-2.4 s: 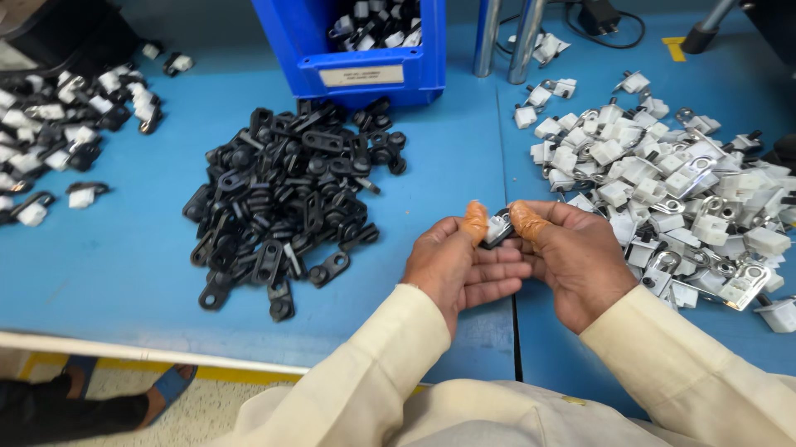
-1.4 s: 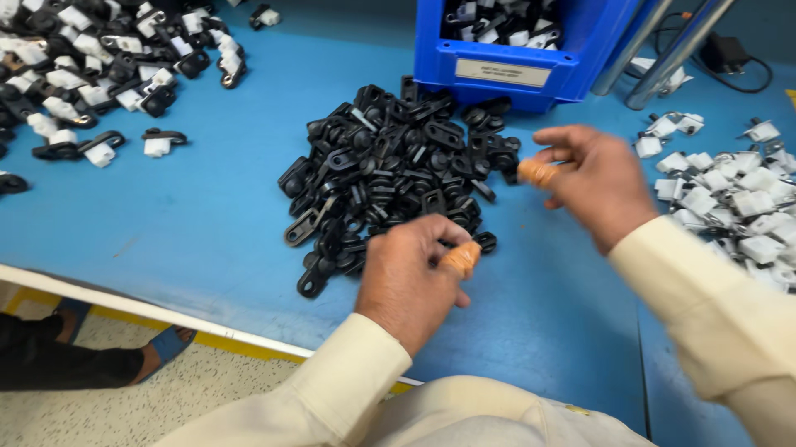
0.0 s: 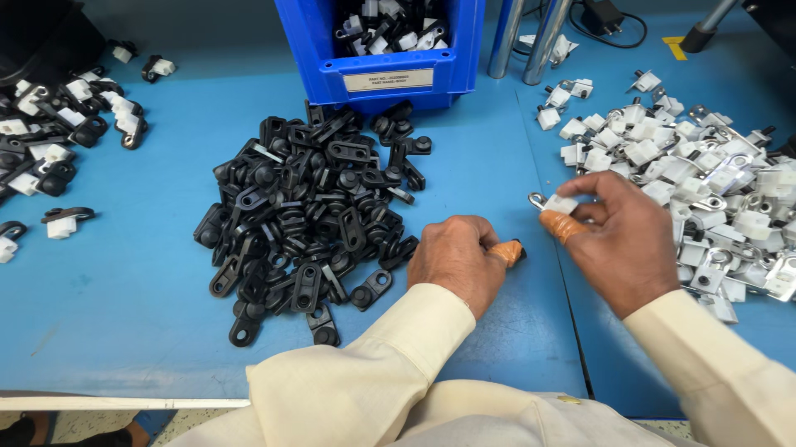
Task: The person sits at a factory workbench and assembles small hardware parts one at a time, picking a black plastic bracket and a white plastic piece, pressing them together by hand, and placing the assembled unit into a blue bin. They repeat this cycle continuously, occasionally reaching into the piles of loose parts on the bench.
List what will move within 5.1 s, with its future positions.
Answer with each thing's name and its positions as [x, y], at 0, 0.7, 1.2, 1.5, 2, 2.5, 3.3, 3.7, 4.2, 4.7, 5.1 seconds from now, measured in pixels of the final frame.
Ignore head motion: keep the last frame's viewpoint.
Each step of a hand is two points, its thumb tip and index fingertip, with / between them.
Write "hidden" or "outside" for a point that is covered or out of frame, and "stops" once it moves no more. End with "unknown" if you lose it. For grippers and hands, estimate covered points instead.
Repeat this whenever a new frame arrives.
black plastic bracket: [515, 252] [494, 255] [498, 268] [502, 267] [523, 253] [511, 252] [506, 249] [504, 247] [510, 256] [509, 261] [498, 246]
white plastic piece with metal tab: [556, 205] [534, 217] [522, 222] [521, 216] [535, 238] [523, 239] [515, 240] [515, 236] [510, 238] stops
left hand: [506, 257]/[494, 253] [503, 266]/[481, 251] [497, 263]/[469, 259] [496, 258]/[475, 249] [512, 255]/[495, 254] [503, 258]/[489, 265] [478, 247]/[495, 250] [513, 264]/[503, 268] [495, 259]/[499, 267] [483, 263]/[493, 264] [506, 265]/[493, 272]
right hand: [547, 217]/[560, 189] [526, 229]/[533, 202] [508, 236]/[527, 206] [513, 228]/[526, 201] [540, 259]/[540, 225] [522, 249]/[526, 229] [514, 253]/[511, 227] [532, 247]/[514, 223] [517, 238]/[505, 229] [509, 242]/[509, 232] [515, 242]/[512, 245]

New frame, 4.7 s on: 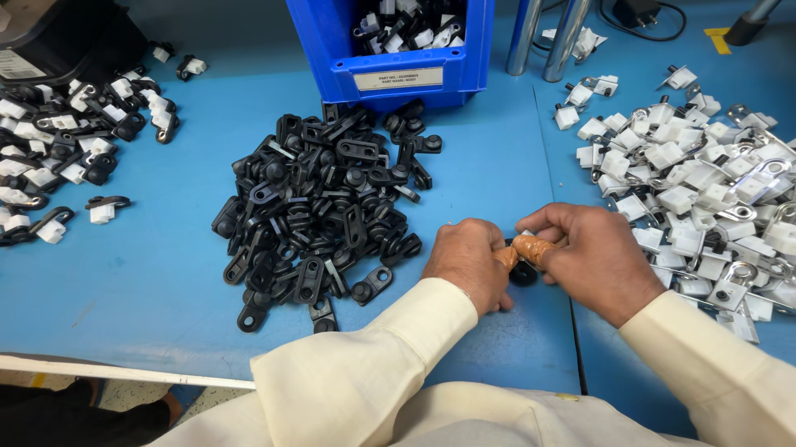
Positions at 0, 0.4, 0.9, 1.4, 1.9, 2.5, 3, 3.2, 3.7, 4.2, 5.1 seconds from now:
black plastic bracket: [521, 264] [511, 249] [520, 259] [507, 248] [514, 247] [519, 243] [520, 246] [516, 242] [524, 236] [524, 243] [542, 258]
white plastic piece with metal tab: [526, 237] [522, 238] [517, 239] [512, 240] [519, 243] [523, 236] [520, 242] [515, 238] [524, 233] [523, 239] [548, 261]
left hand: [493, 266]/[504, 267] [517, 269]/[504, 276] [519, 260]/[520, 270] [512, 259]/[516, 267] [518, 264]/[517, 266] [528, 256]/[524, 261] [524, 262]/[518, 266] [517, 262]/[519, 264] [526, 260]/[523, 260] [516, 266]/[529, 263] [529, 261]/[535, 237]
right hand: [522, 245]/[524, 234] [529, 245]/[526, 248] [527, 238]/[527, 243] [539, 212]/[542, 237] [552, 255]/[537, 243] [544, 238]/[537, 253] [566, 255]/[546, 241] [554, 246]/[539, 263] [553, 240]/[541, 263] [564, 248]/[547, 265] [568, 255]/[559, 261]

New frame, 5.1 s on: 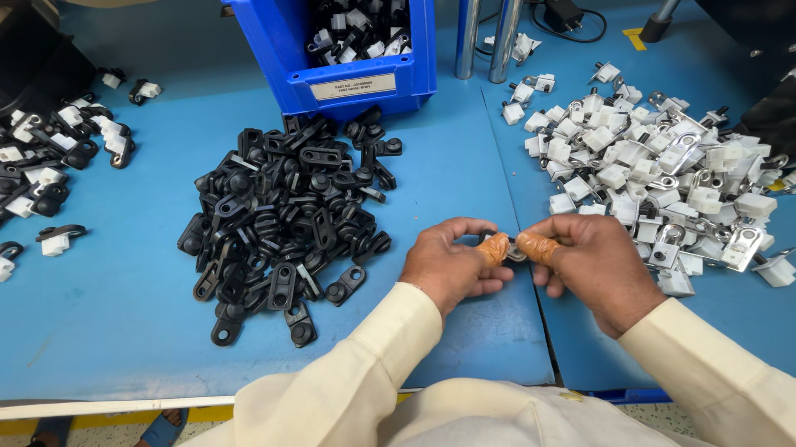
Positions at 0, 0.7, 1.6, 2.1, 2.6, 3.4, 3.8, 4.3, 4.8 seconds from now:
black plastic bracket: [505, 247] [511, 244] [506, 227] [511, 225] [488, 225] hidden hidden hidden hidden
white plastic piece with metal tab: [511, 250] [514, 242] [507, 224] [512, 220] [497, 220] hidden hidden hidden hidden
black plastic bracket: [384, 178] [384, 178] [384, 178] [384, 178] [384, 178] [408, 160] [446, 179] [480, 237] [478, 252]
white plastic piece with metal tab: [512, 113] [512, 113] [512, 113] [512, 113] [512, 113] [512, 113] [512, 113] [526, 108] [526, 87]
left hand: [493, 251]/[497, 228] [487, 259]/[487, 245] [491, 243]/[485, 236] [501, 235]/[490, 232] [494, 243]/[482, 214] [405, 284]/[406, 292] [420, 168]/[420, 186] [473, 247]/[465, 246] [461, 262]/[449, 255]
right hand: [529, 242]/[521, 248] [548, 238]/[535, 246] [542, 235]/[524, 235] [531, 233]/[519, 228] [527, 226]/[509, 211] [415, 169]/[420, 157] [476, 193]/[469, 173] [532, 108]/[537, 88] [521, 94]/[529, 70]

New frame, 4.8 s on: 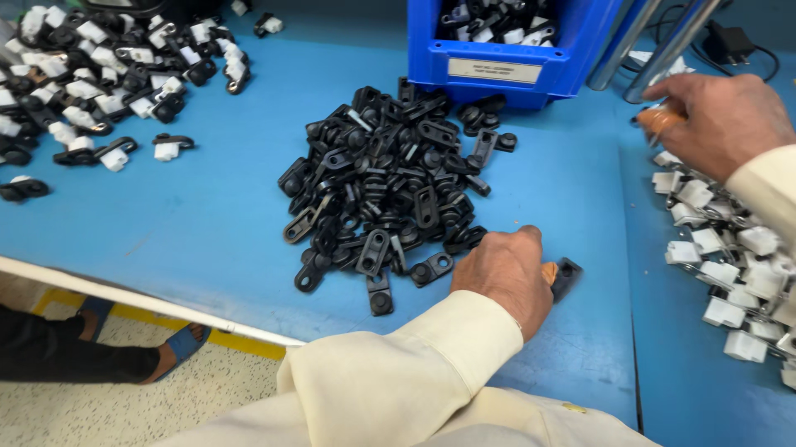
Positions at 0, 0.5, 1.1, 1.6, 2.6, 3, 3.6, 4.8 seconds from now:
black plastic bracket: [563, 278] [561, 279] [588, 281] [584, 287] [570, 275] [565, 271] [569, 285] [566, 273]
white plastic piece with metal tab: [652, 118] [582, 222] [609, 263] [595, 263] [582, 273] [579, 263] [577, 262] hidden
left hand: [537, 282]/[525, 271] [560, 281]/[538, 261] [583, 273]/[563, 265] [563, 274]/[548, 280] [553, 272]/[554, 268] [565, 300]/[557, 295] [558, 271]/[556, 283] [580, 297]/[558, 298]
right hand: [644, 124]/[660, 100] [577, 237]/[586, 208] [601, 275]/[612, 255] [589, 279]/[602, 250] [585, 288]/[582, 254] [590, 281]/[578, 252] [580, 273]/[567, 249] [578, 266]/[576, 283]

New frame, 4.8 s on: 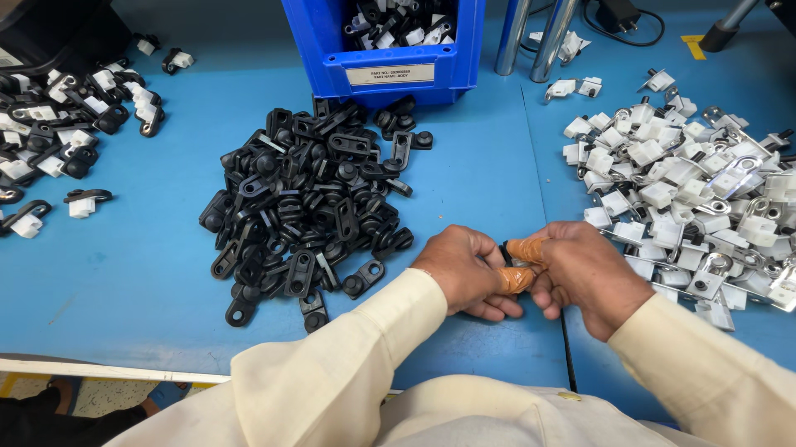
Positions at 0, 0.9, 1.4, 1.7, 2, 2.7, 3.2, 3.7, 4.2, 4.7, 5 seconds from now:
black plastic bracket: [506, 253] [504, 248] [506, 255] [502, 249] [511, 244] [510, 236] [513, 237] [519, 245] [516, 242] [539, 256] [542, 248]
white plastic piece with metal tab: hidden [501, 243] [504, 250] [502, 246] [512, 239] [509, 232] [512, 233] [519, 239] [516, 241] [543, 252] [544, 243]
left hand: [523, 274]/[505, 279] [520, 264]/[512, 267] [504, 272]/[508, 276] [502, 268]/[509, 272] [507, 263]/[514, 263] [500, 257]/[511, 255] [498, 260]/[511, 255] [514, 258]/[509, 234] [521, 253]/[526, 234] [519, 254]/[521, 250] [521, 263]/[525, 249]
right hand: [520, 244]/[522, 260] [522, 241]/[519, 258] [532, 253]/[519, 252] [536, 245]/[519, 259] [535, 253]/[526, 256] [538, 237]/[529, 253] [548, 258]/[533, 250] [544, 253]/[535, 261] [551, 258]/[538, 255] [582, 243]/[563, 252] [562, 248]/[553, 259]

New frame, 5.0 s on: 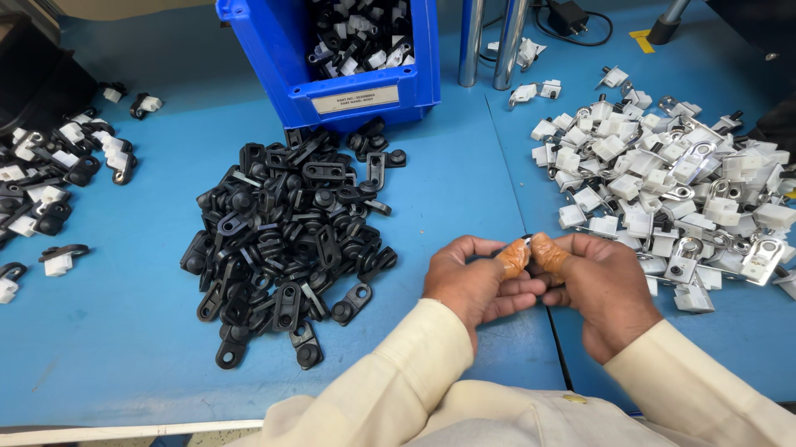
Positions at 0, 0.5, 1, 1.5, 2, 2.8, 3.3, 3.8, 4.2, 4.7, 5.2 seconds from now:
black plastic bracket: [525, 248] [532, 267] [514, 261] [502, 254] [513, 243] [527, 241] [515, 238] [478, 248] hidden hidden hidden
white plastic piece with metal tab: [526, 243] [519, 253] [512, 262] [504, 257] [511, 245] [529, 243] [520, 231] [477, 241] hidden hidden hidden
black plastic bracket: [378, 206] [378, 206] [378, 206] [378, 206] [378, 206] [378, 206] [378, 206] [378, 206] [378, 206] [433, 208] [473, 251]
left hand: [506, 266]/[508, 252] [512, 262]/[513, 259] [523, 269]/[512, 262] [512, 265]/[504, 251] [515, 253]/[506, 242] [507, 253]/[516, 245] [519, 260]/[497, 215] [471, 270]/[449, 248] [444, 295]/[443, 301] [447, 209]/[438, 197] [462, 253]/[457, 235]
right hand: [544, 246]/[537, 257] [548, 250]/[540, 255] [543, 230]/[535, 254] [530, 236]/[523, 240] [543, 237]/[535, 240] [545, 242]/[537, 232] [553, 233]/[539, 226] [489, 209]/[488, 216] [400, 211]/[398, 178] [492, 239]/[472, 211] [569, 223]/[574, 201]

